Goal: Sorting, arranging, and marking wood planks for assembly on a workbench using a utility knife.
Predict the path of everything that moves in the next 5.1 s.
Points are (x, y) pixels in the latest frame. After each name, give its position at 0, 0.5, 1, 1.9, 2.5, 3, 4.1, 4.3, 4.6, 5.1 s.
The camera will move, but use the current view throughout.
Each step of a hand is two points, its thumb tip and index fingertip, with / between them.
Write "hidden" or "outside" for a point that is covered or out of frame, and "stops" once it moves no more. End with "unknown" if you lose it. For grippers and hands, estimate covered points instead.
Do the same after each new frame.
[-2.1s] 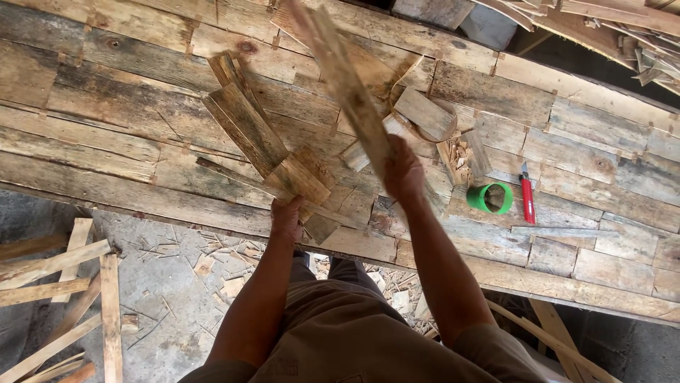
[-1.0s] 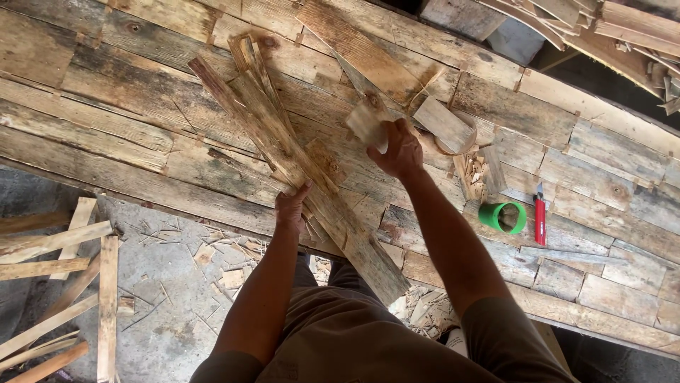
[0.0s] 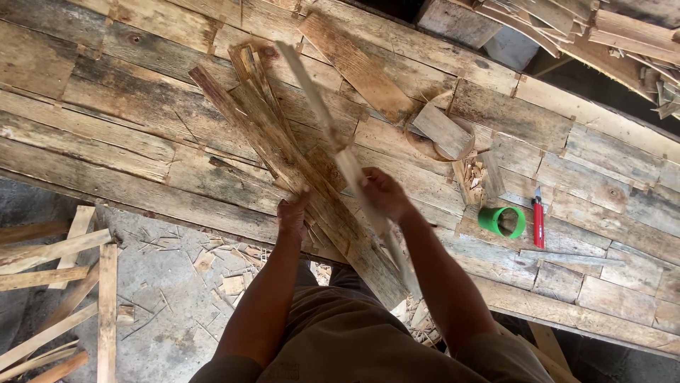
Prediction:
bundle of thin wood strips: (282, 151) (275, 153) (279, 154) (279, 154) (279, 158) (280, 154) (300, 154) (303, 159) (307, 151) (334, 116)
long weathered plank with reddish tip: (300, 185) (291, 183) (293, 182) (295, 184) (295, 192) (300, 192) (306, 195) (310, 200) (311, 190) (331, 163)
short pale wood piece: (354, 176) (321, 200) (323, 200) (323, 204) hidden hidden hidden hidden hidden hidden
long tapered gray wood strip: (343, 157) (301, 172) (303, 169) (306, 173) (306, 185) (317, 184) (338, 174) (348, 186) (358, 187) (415, 184)
wide orange-brown plank: (357, 67) (357, 67) (349, 58) (320, 79) (292, 175) (308, 169) (343, 167) (351, 177) (361, 181) (443, 193)
left hand: (306, 186)/(303, 191) (306, 188)/(297, 199) (314, 190)/(300, 198) (313, 191)/(302, 198) (300, 193)/(298, 199) (303, 193)/(300, 195) (313, 187)/(317, 182) (317, 184)/(325, 178) (325, 180)/(330, 172) (349, 172)/(357, 158)
right hand: (361, 181)/(355, 178) (344, 131)/(347, 115) (360, 99)/(361, 94) (365, 120)/(360, 109) (331, 194)/(330, 179) outside (336, 176)/(342, 166) (348, 177)/(363, 160) (346, 201)/(371, 167) (378, 214)/(410, 155)

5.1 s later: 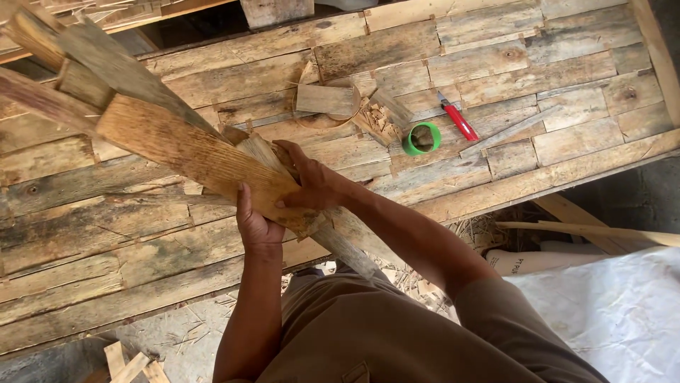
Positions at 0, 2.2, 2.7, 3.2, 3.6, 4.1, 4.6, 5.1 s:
left hand: (241, 184)/(252, 168) (306, 217)/(271, 190) (308, 215)/(275, 189) (310, 218)/(275, 193) (307, 213)/(274, 192) (310, 214)/(268, 198) (280, 246)/(238, 240) (210, 364)/(215, 362)
right hand: (280, 203)/(275, 140) outside unknown

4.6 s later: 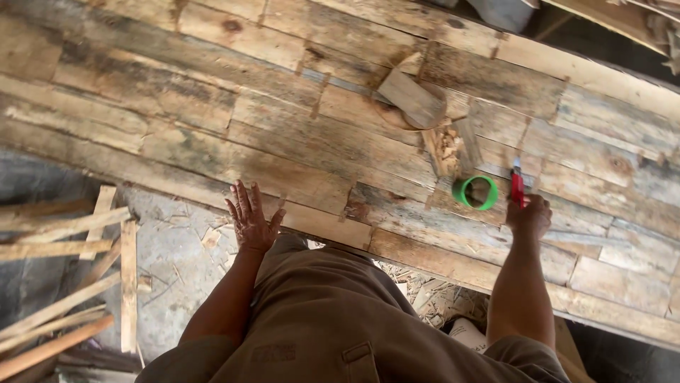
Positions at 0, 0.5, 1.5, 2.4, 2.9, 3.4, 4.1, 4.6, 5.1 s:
red utility knife: (517, 185) (502, 204) (106, 36) (107, 12) (186, 205) outside outside outside outside
left hand: (285, 209)/(252, 181) (172, 270)/(176, 270) (101, 207)/(95, 197) (91, 159)/(77, 138) (13, 90)/outside (52, 118)/(38, 102) (55, 140)/(34, 115) (37, 132)/(6, 113) (44, 165)/(47, 143)
right hand: (510, 200)/(525, 195) (530, 194)/(543, 200) (191, 48)/(201, 54) (233, 52)/(237, 48) (294, 237)/(302, 235) (135, 143)/(143, 142) (80, 115)/(98, 117) (74, 110)/(86, 108) (66, 122)/(71, 120)

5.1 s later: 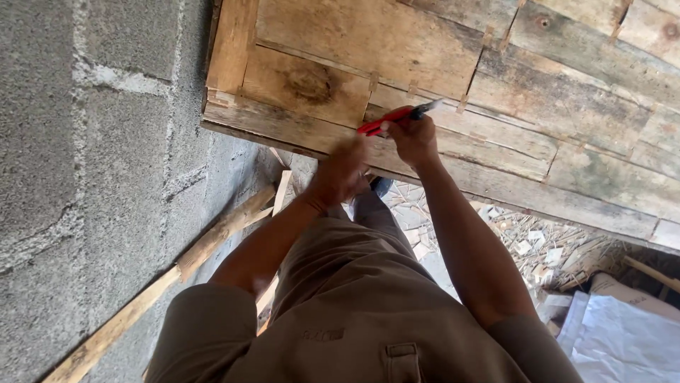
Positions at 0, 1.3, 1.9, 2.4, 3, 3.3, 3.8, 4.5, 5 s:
red utility knife: (397, 117) (409, 73) (416, 74) (421, 93) (447, 93) (439, 98) (454, 115) (479, 80) (387, 31)
left hand: (362, 184)/(366, 153) (351, 133)/(344, 92) (348, 131)/(340, 91) (359, 128)/(348, 83) (372, 204)/(399, 163) (372, 201)/(396, 162) (375, 83)/(357, 38) (383, 133)/(400, 91) (321, 35)/outside
right hand: (386, 122)/(389, 118) (396, 74)/(399, 73) (399, 76)/(401, 77) (404, 99)/(406, 97) (430, 94)/(432, 92) (428, 100)/(428, 98) (439, 116)/(442, 114) (465, 76)/(468, 74) (374, 28)/(377, 29)

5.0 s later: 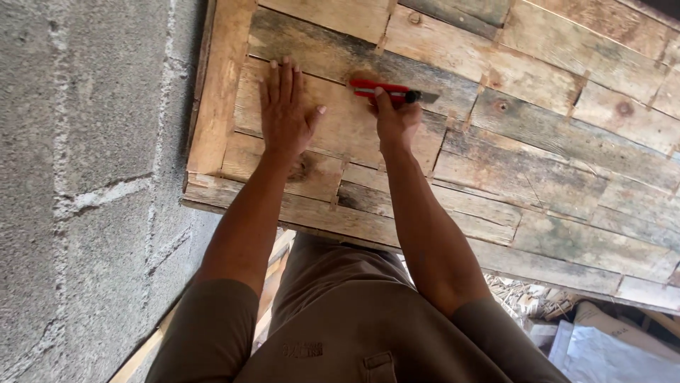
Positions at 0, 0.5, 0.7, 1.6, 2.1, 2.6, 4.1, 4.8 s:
red utility knife: (391, 93) (393, 97) (429, 97) (418, 34) (413, 38) (440, 62) (464, 17) outside
left hand: (325, 101)/(294, 63) (328, 101)/(296, 61) (320, 78)/(283, 45) (379, 115)/(360, 58) (378, 111)/(360, 55) outside (393, 89)/(417, 49) (382, 69)/(380, 16)
right hand: (377, 90)/(380, 90) (383, 99)/(387, 94) (417, 95)/(422, 91) (408, 30)/(414, 29) (404, 34)/(407, 36) (431, 59)/(434, 58) (461, 10)/(464, 12) outside

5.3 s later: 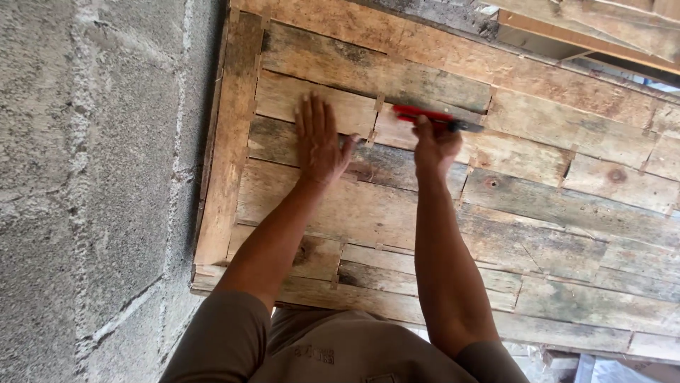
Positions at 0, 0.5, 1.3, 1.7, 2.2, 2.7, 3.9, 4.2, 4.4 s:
red utility knife: (433, 119) (501, 179) (513, 146) (502, 134) (507, 127) (504, 123) (540, 187) (542, 210) (540, 211)
left hand: (366, 140)/(336, 99) (431, 161)/(426, 109) (448, 211)/(471, 163) (466, 178)/(456, 119) (465, 178)/(456, 120) (469, 177)/(458, 118) (495, 105)/(479, 55) (491, 143)/(511, 106) (506, 105)/(507, 48)
right hand: (420, 118)/(426, 115) (493, 171)/(499, 171) (503, 141)/(510, 140) (493, 129)/(497, 128) (501, 120)/(504, 120) (498, 116)/(500, 116) (532, 179)/(538, 179) (532, 201)/(536, 201) (534, 204)/(538, 205)

